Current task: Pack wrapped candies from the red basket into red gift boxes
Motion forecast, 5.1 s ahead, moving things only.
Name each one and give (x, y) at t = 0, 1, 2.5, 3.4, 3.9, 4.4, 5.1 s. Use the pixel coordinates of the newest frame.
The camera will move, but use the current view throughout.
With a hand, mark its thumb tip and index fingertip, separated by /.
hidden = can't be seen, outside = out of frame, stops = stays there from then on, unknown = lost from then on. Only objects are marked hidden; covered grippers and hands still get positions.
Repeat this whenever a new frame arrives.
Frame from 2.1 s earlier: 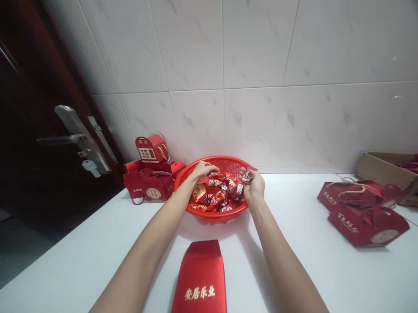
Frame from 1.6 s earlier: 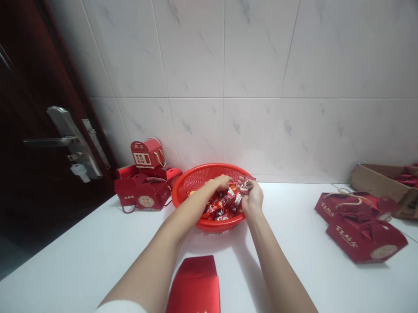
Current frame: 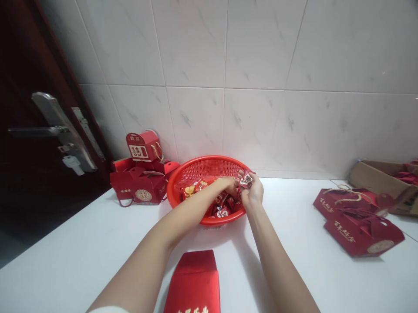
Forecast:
left hand: (212, 210)/(215, 208) (235, 168)/(227, 171) (214, 207)/(220, 201) unknown

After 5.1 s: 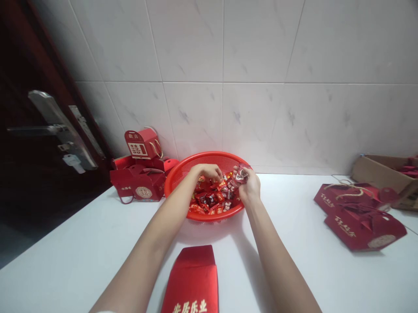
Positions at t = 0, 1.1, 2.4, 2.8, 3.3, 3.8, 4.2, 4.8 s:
left hand: (224, 175)/(222, 174) (199, 212)/(200, 201) (204, 213)/(199, 208) (203, 208)/(202, 207) (211, 193)/(214, 188) (208, 197)/(215, 184) (197, 198)/(206, 183) (193, 185)/(202, 189)

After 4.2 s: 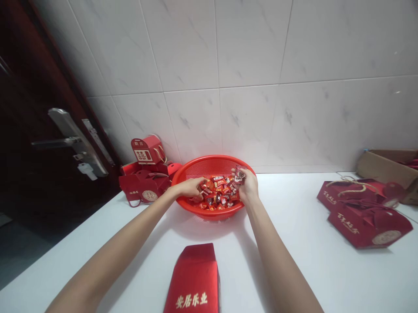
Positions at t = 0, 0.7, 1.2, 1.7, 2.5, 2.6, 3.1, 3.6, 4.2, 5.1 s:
left hand: (200, 199)/(208, 185) (195, 187)/(204, 190) (203, 189)/(207, 182) unknown

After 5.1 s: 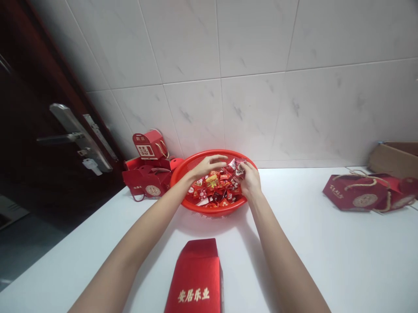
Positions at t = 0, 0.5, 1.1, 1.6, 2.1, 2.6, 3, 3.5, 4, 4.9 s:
left hand: (226, 167)/(229, 161) (217, 183)/(218, 186) (206, 198)/(206, 197) (200, 190)/(205, 189) (211, 188)/(208, 185) (227, 163)/(226, 167) (218, 202)/(221, 193) (224, 179)/(217, 178) (213, 179)/(214, 181) (205, 184)/(208, 181)

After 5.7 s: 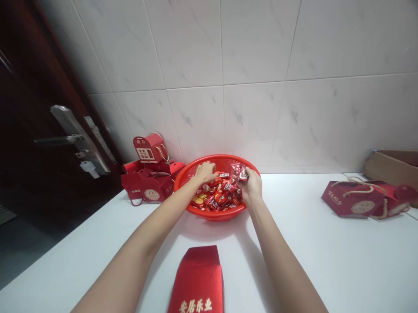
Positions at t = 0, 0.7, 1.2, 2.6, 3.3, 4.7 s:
left hand: (216, 176)/(216, 173) (225, 175)/(225, 173) (228, 185)/(229, 180) (220, 186)/(234, 185) (232, 179)/(228, 183) unknown

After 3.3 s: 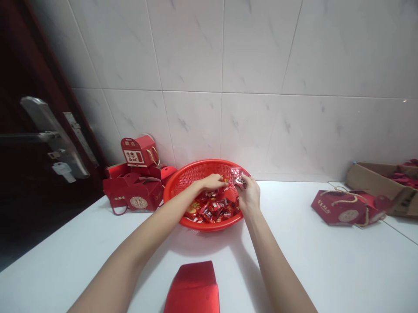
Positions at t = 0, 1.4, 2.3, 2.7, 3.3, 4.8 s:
red gift box with gold lettering: (193, 294) (193, 294) (193, 294) outside (220, 293) (226, 306)
handful of wrapped candies: (237, 178) (237, 178) (237, 191) (237, 197) (215, 301) (232, 311)
right hand: (241, 174)/(245, 178) (241, 173)/(244, 176) (239, 186)/(240, 181) (245, 193)/(242, 182) outside/(223, 289) (234, 288)/(238, 296)

